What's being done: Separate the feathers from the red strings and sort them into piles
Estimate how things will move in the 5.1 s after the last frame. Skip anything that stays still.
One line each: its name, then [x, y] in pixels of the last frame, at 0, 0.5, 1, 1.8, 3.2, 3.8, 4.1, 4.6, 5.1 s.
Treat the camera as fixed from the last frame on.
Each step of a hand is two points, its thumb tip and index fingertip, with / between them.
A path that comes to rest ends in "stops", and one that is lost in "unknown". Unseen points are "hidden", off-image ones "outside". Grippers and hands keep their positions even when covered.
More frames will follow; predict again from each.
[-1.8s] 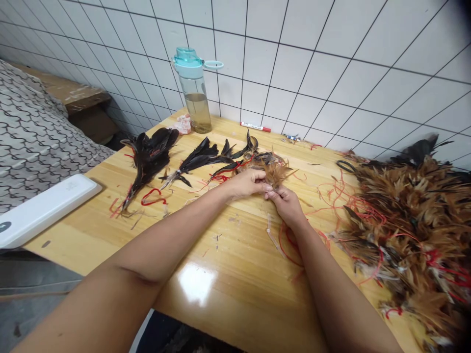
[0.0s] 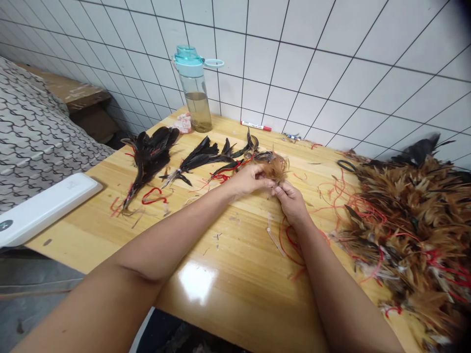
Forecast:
small bunch of brown feathers: [276, 171] [291, 168] [285, 170] [276, 173] [277, 175] [277, 172] [282, 168] [287, 169] [284, 171]
left hand: [276, 183]/[274, 177] [242, 179]/[245, 176] [248, 177]/[250, 179] [268, 184]/[266, 186] [276, 189]/[271, 189] [275, 186]/[270, 187] [264, 169]/[263, 166] [241, 175]/[246, 176] [255, 177]/[256, 179]
right hand: [273, 187]/[272, 195] [286, 178]/[283, 186] unknown

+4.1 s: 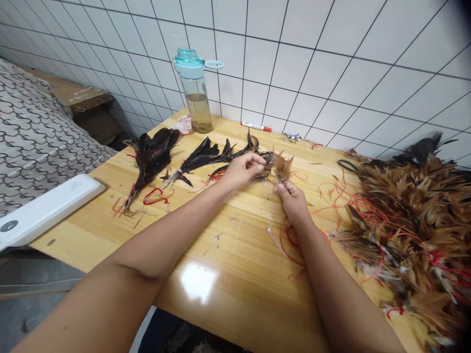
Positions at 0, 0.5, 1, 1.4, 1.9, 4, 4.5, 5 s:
left hand: [264, 169]/[264, 166] [242, 176]/[246, 176] [255, 177]/[257, 179] [266, 185]/[267, 189] [264, 170]/[268, 166] [249, 180]/[250, 180] [254, 179]/[254, 181] [263, 177]/[261, 175]

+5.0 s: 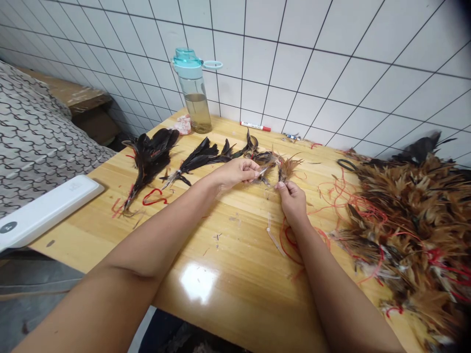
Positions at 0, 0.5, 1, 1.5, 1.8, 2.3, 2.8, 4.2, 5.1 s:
small bunch of brown feathers: [286, 171] [282, 171] [279, 171] [280, 171] [280, 171] [280, 172] [281, 171] [278, 174] [274, 171]
left hand: [262, 177]/[260, 175] [273, 187]/[267, 186] [273, 187]/[267, 185] [271, 185]/[266, 183] [271, 187]/[269, 184] [272, 181]/[268, 176] [274, 182]/[268, 175] [281, 189]/[274, 190] [274, 186]/[270, 188]
right hand: [279, 182]/[275, 188] [276, 184]/[272, 188] [273, 186]/[274, 195] [272, 187]/[274, 194] [272, 187]/[274, 195] [271, 188]/[270, 193] [271, 187]/[270, 193] [269, 190]/[271, 201] [266, 191]/[263, 196]

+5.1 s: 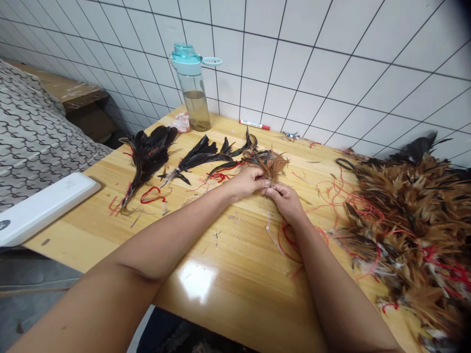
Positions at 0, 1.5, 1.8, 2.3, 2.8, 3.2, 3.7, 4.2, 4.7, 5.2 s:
small bunch of brown feathers: [274, 170] [295, 168] [289, 169] [276, 170] [282, 169] [288, 168] [277, 169] [287, 168] [290, 168] [293, 169]
short curved black feather: hidden hidden hidden hidden hidden hidden [264, 164] [233, 139] [229, 137] [229, 137]
left hand: [274, 184]/[269, 186] [259, 171]/[262, 175] [265, 175]/[268, 179] [272, 172]/[268, 175] [261, 160]/[256, 161] [241, 140]/[238, 145] [265, 162]/[263, 163] [241, 141]/[234, 144] [224, 146]/[224, 135] [260, 178]/[261, 180]
right hand: [266, 190]/[262, 194] [284, 179]/[278, 185] [278, 180]/[275, 187] [270, 186]/[267, 194] [274, 183]/[270, 191] [279, 180]/[275, 188] [273, 185]/[269, 193] [278, 181]/[274, 189] unknown

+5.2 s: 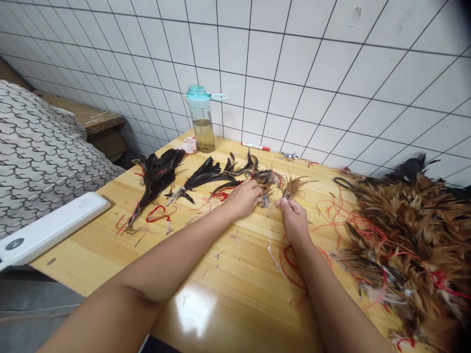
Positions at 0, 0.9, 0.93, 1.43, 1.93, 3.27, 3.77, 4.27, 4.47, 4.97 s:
small bunch of brown feathers: [291, 188] [286, 188] [285, 188] [282, 190] [294, 190] [279, 190] [290, 189] [294, 189] [296, 189] [292, 189]
left hand: [261, 197]/[261, 199] [268, 196]/[263, 195] [270, 197]/[264, 196] [272, 198]/[272, 198] [266, 204]/[268, 203] [269, 200]/[266, 202] [262, 187]/[266, 186] [266, 204]/[265, 205] [263, 198]/[264, 201] [267, 197]/[266, 196]
right hand: [282, 198]/[276, 205] [277, 200]/[272, 206] [277, 200]/[272, 207] [273, 202]/[271, 208] [284, 197]/[278, 204] [274, 204]/[273, 213] [277, 201]/[273, 205] unknown

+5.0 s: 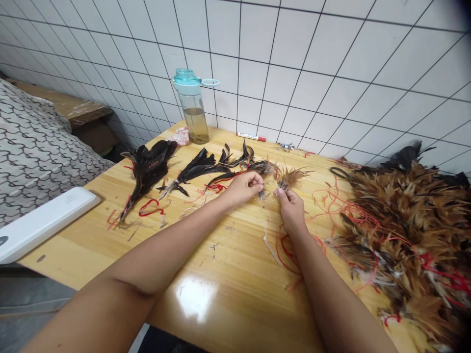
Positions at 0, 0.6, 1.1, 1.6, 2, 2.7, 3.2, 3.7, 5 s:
small bunch of brown feathers: [288, 179] [277, 180] [277, 180] [276, 182] [274, 186] [270, 178] [273, 181] [270, 179] [267, 181]
left hand: [263, 188]/[262, 187] [268, 197]/[265, 195] [273, 196]/[266, 193] [272, 195]/[265, 192] [272, 200]/[266, 200] [269, 192]/[263, 194] [271, 193]/[266, 196] [260, 187]/[262, 181] [228, 183]/[227, 184]
right hand: [278, 189]/[274, 194] [269, 194]/[275, 205] [269, 195]/[268, 201] [266, 197]/[263, 203] [264, 202]/[261, 209] [262, 200]/[263, 204] [266, 197]/[264, 204] [267, 195]/[268, 203] [261, 194]/[262, 205]

